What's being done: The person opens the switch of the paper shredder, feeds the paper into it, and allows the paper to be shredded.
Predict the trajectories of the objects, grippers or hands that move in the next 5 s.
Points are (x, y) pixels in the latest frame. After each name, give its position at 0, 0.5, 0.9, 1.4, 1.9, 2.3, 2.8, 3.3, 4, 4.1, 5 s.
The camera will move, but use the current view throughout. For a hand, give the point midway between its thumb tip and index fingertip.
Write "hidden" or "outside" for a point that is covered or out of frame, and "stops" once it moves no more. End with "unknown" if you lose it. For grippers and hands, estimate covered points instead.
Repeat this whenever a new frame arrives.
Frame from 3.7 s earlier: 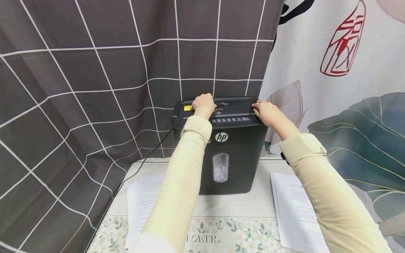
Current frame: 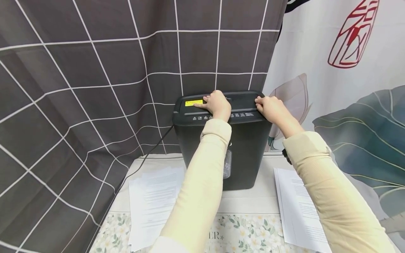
left hand: (219, 98) (218, 96) (220, 95) (222, 100) (217, 104) (208, 103) (202, 110) (201, 138) (189, 175) (184, 180) (147, 209)
right hand: (260, 101) (260, 100) (260, 100) (260, 101) (261, 101) (268, 98) (264, 106) (254, 124) (228, 157) (223, 161) (195, 196)

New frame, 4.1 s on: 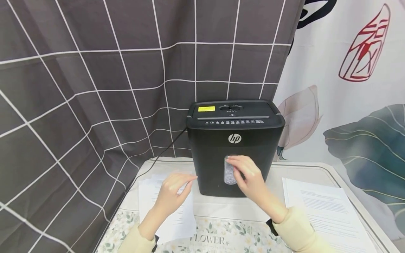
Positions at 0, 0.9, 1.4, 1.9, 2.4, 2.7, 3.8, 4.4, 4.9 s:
printed white paper sheet: (175, 218) (175, 218) (175, 218) (163, 209) (166, 208) (166, 207) (167, 206) (167, 201) (166, 197)
left hand: (196, 180) (156, 208) (148, 210) (148, 214) (148, 217) (146, 215) (150, 221) (150, 216) (147, 218)
right hand: (233, 164) (203, 199) (200, 202) (198, 203) (195, 204) (195, 203) (195, 209) (193, 198) (195, 196)

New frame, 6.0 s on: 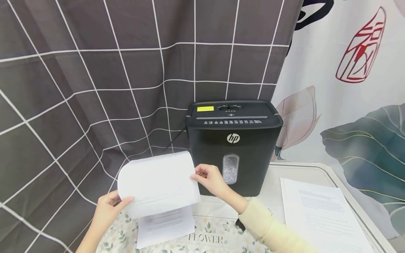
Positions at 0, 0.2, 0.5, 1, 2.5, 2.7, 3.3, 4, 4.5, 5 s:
printed white paper sheet: (158, 181) (160, 175) (162, 163) (178, 126) (231, 68) (232, 69) (233, 73) (235, 79) (235, 86) (236, 95)
left hand: (133, 196) (132, 190) (130, 179) (144, 138) (204, 100) (204, 101) (205, 105) (205, 110) (206, 108) (208, 107)
right hand: (195, 177) (199, 170) (205, 158) (228, 124) (269, 94) (269, 96) (268, 102) (268, 106) (265, 101) (267, 101)

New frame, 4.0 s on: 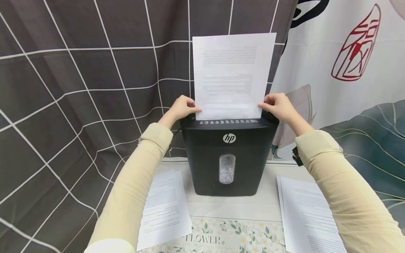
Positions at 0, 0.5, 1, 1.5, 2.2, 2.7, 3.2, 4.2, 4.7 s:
printed white paper sheet: (231, 79) (231, 85) (232, 95) (230, 99) (230, 106) (229, 111) (230, 115) hidden hidden
left hand: (201, 110) (202, 108) (204, 107) (203, 107) (203, 108) (202, 108) (201, 110) (191, 113) (178, 127)
right hand: (265, 106) (262, 100) (264, 101) (268, 102) (268, 104) (267, 103) (266, 104) (271, 105) (270, 117)

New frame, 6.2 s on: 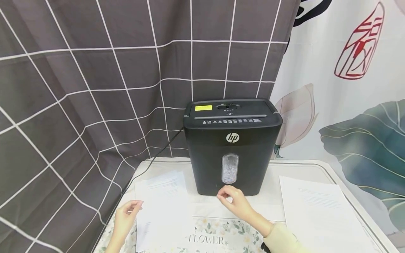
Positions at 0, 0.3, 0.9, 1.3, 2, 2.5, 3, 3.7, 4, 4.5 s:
printed white paper sheet: (163, 207) (163, 207) (163, 207) (163, 207) (163, 209) (162, 209) (167, 207) (167, 204) (164, 200) (164, 194)
left hand: (143, 204) (145, 210) (144, 217) (146, 216) (145, 221) (145, 221) unknown
right hand: (221, 198) (203, 213) (199, 214) (194, 211) (192, 210) (188, 216) (193, 214) (193, 201) (192, 195) (193, 187)

